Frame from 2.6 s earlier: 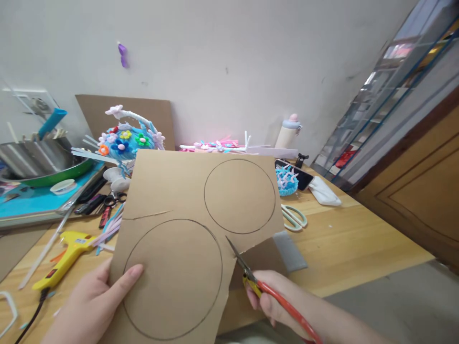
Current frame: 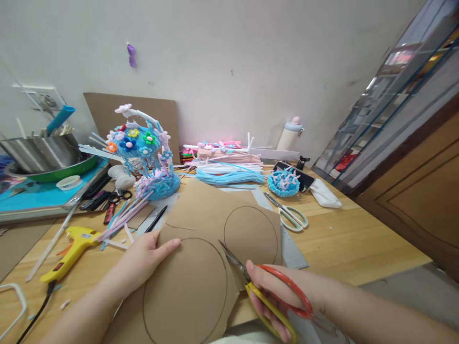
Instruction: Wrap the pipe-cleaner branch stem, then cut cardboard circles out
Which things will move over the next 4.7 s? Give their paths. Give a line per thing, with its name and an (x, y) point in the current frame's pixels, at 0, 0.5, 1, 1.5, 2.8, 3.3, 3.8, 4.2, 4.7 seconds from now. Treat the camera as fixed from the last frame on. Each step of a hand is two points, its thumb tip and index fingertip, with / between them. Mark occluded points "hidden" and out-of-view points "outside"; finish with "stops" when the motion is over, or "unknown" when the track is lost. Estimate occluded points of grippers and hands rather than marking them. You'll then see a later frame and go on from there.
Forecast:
red and yellow scissors: (257, 285) (251, 272) (245, 264) (241, 266) (243, 256) (254, 259) (255, 261) (252, 259) (255, 255)
cardboard sheet with drawn circles: (207, 256) (202, 253) (205, 245) (208, 239) (205, 249) (209, 250) stops
left hand: (181, 238)/(180, 242) (169, 229)/(177, 240) unknown
right hand: (247, 259)/(263, 313) (254, 242)/(261, 301) (252, 240)/(240, 283) (236, 242)/(232, 285) (235, 234)/(241, 271) (249, 230)/(251, 278) (247, 238)/(253, 289) (240, 248)/(258, 284) (246, 235)/(259, 279)

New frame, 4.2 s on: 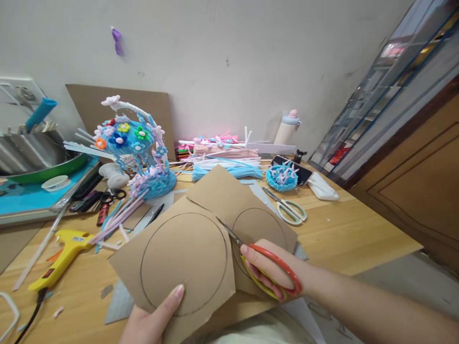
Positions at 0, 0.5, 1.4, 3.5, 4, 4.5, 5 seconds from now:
red and yellow scissors: (254, 256) (257, 252) (251, 232) (215, 215) (272, 237) (307, 282) (317, 268)
cardboard sheet with drawn circles: (209, 247) (211, 248) (215, 244) (250, 249) stops
small cardboard piece with one drawn circle: hidden hidden hidden (186, 268) (176, 269) (166, 270) (180, 260)
left hand: (182, 278)/(171, 261) (180, 283)/(172, 264) (181, 274)/(176, 255) (168, 269)/(171, 258) unknown
right hand: (241, 245)/(261, 281) (248, 232)/(261, 275) (235, 226)/(257, 247) (198, 208)/(220, 225) (259, 243)/(278, 244) (293, 292)/(300, 305) (301, 272)/(310, 280)

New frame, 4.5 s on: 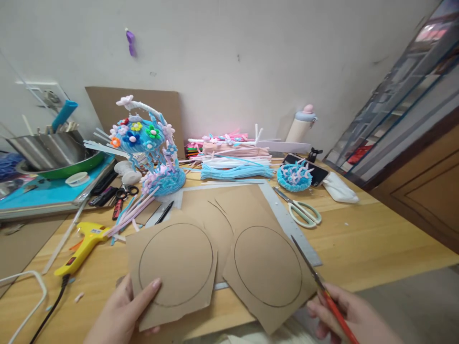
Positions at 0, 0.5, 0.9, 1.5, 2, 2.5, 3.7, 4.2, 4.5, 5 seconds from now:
red and yellow scissors: (321, 289) (332, 275) (313, 264) (304, 265) (314, 271) (282, 277) (266, 263) (267, 262) (261, 256) (259, 254)
cardboard sheet with drawn circles: (263, 256) (263, 256) (263, 256) (262, 243) (225, 229) (207, 249) (201, 257) (196, 262) (193, 256) (192, 259)
small cardboard piece with one drawn circle: (175, 266) (188, 256) (195, 246) (195, 246) (195, 246) hidden hidden hidden hidden hidden
left hand: (165, 280)/(159, 261) (177, 265)/(158, 245) (214, 274)/(207, 250) (255, 280)/(250, 267) (200, 280)/(191, 253) (162, 287)/(162, 259) (174, 257)/(172, 244) (171, 252)/(170, 240) (169, 247)/(168, 228) (173, 245)/(175, 235)
right hand: (305, 298)/(312, 311) (314, 277)/(325, 287) (312, 271)/(309, 268) (318, 275)/(316, 276) (313, 276)/(295, 275) (277, 287)/(276, 291) (258, 256)/(261, 281) (257, 244)/(260, 287) (248, 238)/(258, 285) (247, 235)/(258, 280)

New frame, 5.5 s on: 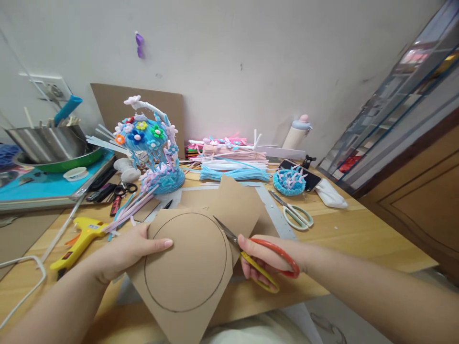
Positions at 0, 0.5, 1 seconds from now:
red and yellow scissors: (252, 253) (242, 246) (260, 262)
cardboard sheet with drawn circles: (189, 260) (193, 231) (186, 249)
left hand: (173, 241)/(177, 230) (183, 235)/(176, 224) (181, 248)/(175, 236)
right hand: (239, 231)/(253, 280) (235, 237)/(242, 266) (256, 233)/(257, 299)

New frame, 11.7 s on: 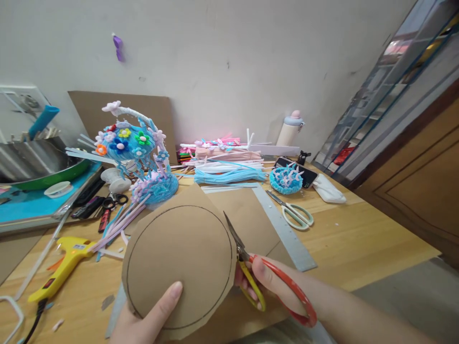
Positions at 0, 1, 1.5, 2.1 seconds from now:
red and yellow scissors: (252, 268) (257, 261) (251, 261) (250, 255)
left hand: (180, 279)/(161, 256) (175, 265)/(158, 246) (177, 281)/(156, 251) (172, 277)/(150, 254)
right hand: (256, 259)/(242, 287) (260, 244)/(247, 288) (246, 250)/(248, 283) (251, 245)/(244, 278)

